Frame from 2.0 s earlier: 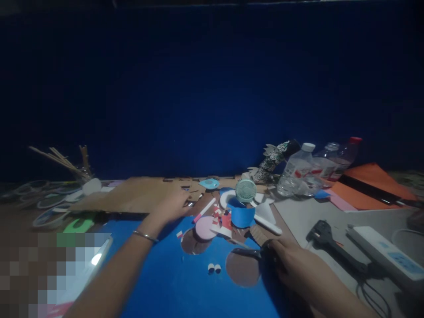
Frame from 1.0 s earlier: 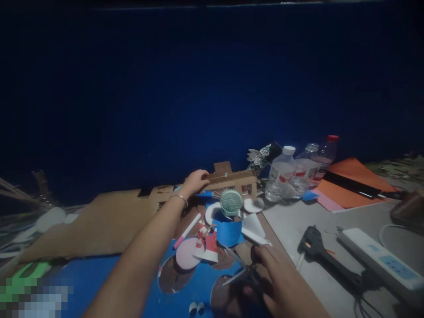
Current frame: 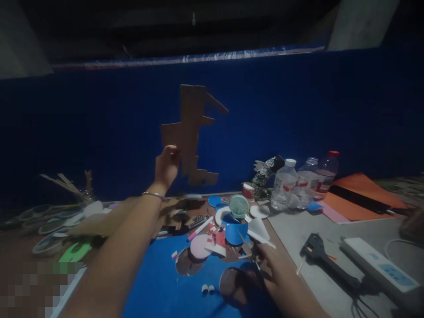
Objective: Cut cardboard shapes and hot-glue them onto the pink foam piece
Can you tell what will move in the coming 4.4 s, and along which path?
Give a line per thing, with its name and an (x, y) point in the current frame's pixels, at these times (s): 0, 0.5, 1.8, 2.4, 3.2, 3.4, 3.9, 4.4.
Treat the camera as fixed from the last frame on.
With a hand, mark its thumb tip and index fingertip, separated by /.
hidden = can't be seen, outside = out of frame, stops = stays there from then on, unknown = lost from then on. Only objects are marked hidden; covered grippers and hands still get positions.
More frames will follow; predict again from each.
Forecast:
black scissors: (254, 253) (254, 259) (253, 272) (254, 269) (239, 216) (235, 210) (233, 210) (246, 206)
narrow jagged cardboard scrap: (189, 134) (190, 144) (250, 168) stops
large notched cardboard sheet: (119, 218) (119, 218) (128, 211) (140, 164) (167, 175) (151, 178) (163, 186) (195, 171)
light blue foam disc: (199, 196) (197, 212) (197, 212) (197, 212) hidden hidden hidden hidden
left hand: (181, 154)/(178, 150) (185, 161)/(182, 158) (148, 218)/(156, 211) (124, 159)/(129, 153) (195, 213)/(202, 205) (202, 222)/(210, 211) (209, 233)/(220, 222) (212, 230)/(213, 221)
right hand: (255, 268)/(252, 245) (260, 273)/(250, 247) (260, 285)/(250, 254) (258, 281)/(250, 253) (232, 200)/(224, 199) (225, 198)/(226, 199) (219, 203)/(224, 211) (232, 195)/(237, 196)

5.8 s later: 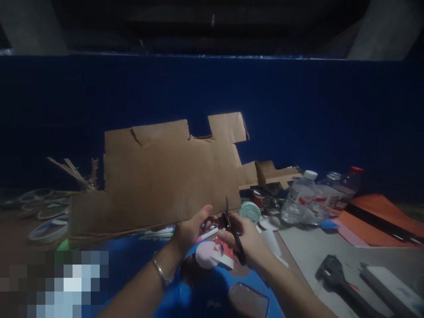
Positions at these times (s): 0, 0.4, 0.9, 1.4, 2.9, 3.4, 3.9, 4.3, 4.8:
black scissors: (232, 230) (233, 231) (231, 230) (230, 229) (221, 239) (254, 248) (245, 248) (229, 236) (224, 246)
large notched cardboard sheet: (169, 177) (167, 178) (169, 182) (156, 176) (130, 160) (170, 153) (174, 158) (195, 145) (199, 119)
left hand: (210, 206)/(212, 222) (210, 207)/(212, 223) (211, 204)/(216, 226) (210, 205)/(219, 225) (203, 204)/(205, 223) (167, 209)/(161, 204) (174, 203)/(166, 204) (198, 193)/(195, 193) (183, 186)/(180, 197)
right hand: (217, 234)/(217, 225) (216, 232)/(216, 225) (214, 234)/(218, 232) (218, 231)/(234, 241) (218, 242)/(211, 252) (244, 275)/(243, 254) (238, 270)/(227, 242) (214, 243)/(225, 246) (222, 270)/(238, 270)

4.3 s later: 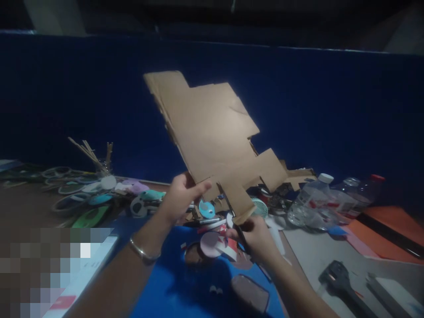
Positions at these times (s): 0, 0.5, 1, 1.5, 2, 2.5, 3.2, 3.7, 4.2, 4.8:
black scissors: (237, 228) (232, 236) (256, 240) (231, 228) (234, 228) (237, 225) (244, 229) (247, 231) (236, 228) (237, 224)
large notched cardboard sheet: (212, 134) (219, 108) (223, 112) (237, 123) (229, 136) (238, 129) (238, 125) (244, 112) (192, 91) (162, 149)
left hand: (212, 182)/(207, 182) (197, 174)/(192, 185) (200, 173)/(195, 185) (214, 186)/(212, 198) (215, 185)/(214, 198) (223, 193)/(219, 217) (223, 190)/(219, 214) (226, 196)/(214, 220) (194, 170)/(187, 188) (176, 179)/(173, 185)
right hand: (223, 232)/(233, 237) (230, 258)/(244, 261) (270, 272)/(265, 271) (232, 237)/(231, 250) (219, 233)/(229, 245) (223, 229)/(236, 238) (226, 227)/(245, 236) (229, 230)/(244, 237) (230, 238)/(234, 244) (224, 233)/(232, 241)

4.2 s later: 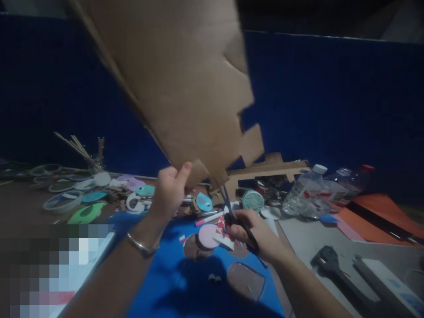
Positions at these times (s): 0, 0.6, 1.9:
black scissors: (233, 219) (234, 216) (216, 185)
large notched cardboard sheet: (185, 79) (156, 143) (170, 146)
left hand: (190, 164)/(183, 181) (172, 173)/(170, 181) (181, 165)/(178, 164)
right hand: (228, 229)/(231, 235) (222, 224)/(230, 232) (196, 184)/(197, 186)

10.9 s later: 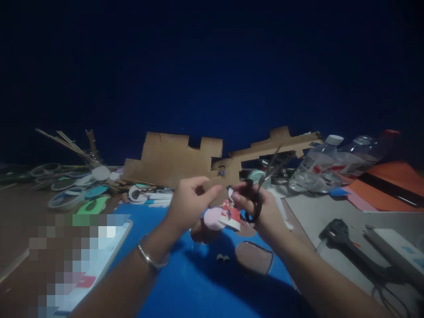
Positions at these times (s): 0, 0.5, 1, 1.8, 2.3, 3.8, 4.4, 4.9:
black scissors: (257, 191) (299, 229) (269, 251) (270, 253) stops
small cardboard square: (217, 191) (225, 207) (221, 248) (229, 314) (236, 294) stops
pink and white marker: (216, 203) (216, 203) (216, 203) (211, 201) (230, 183) outside (284, 229) (284, 212)
left hand: (222, 188)/(212, 201) (225, 194)/(225, 188) (219, 229)/(221, 224) outside/(236, 296) (229, 300)/(230, 259) outside (245, 230)/(246, 238) (239, 226)/(238, 220)
right hand: (233, 197)/(234, 191) (282, 236)/(281, 215) (282, 250)/(272, 240) (222, 206)/(220, 205) (223, 189)/(224, 188) outside (293, 202)/(293, 242) (306, 185)/(305, 220)

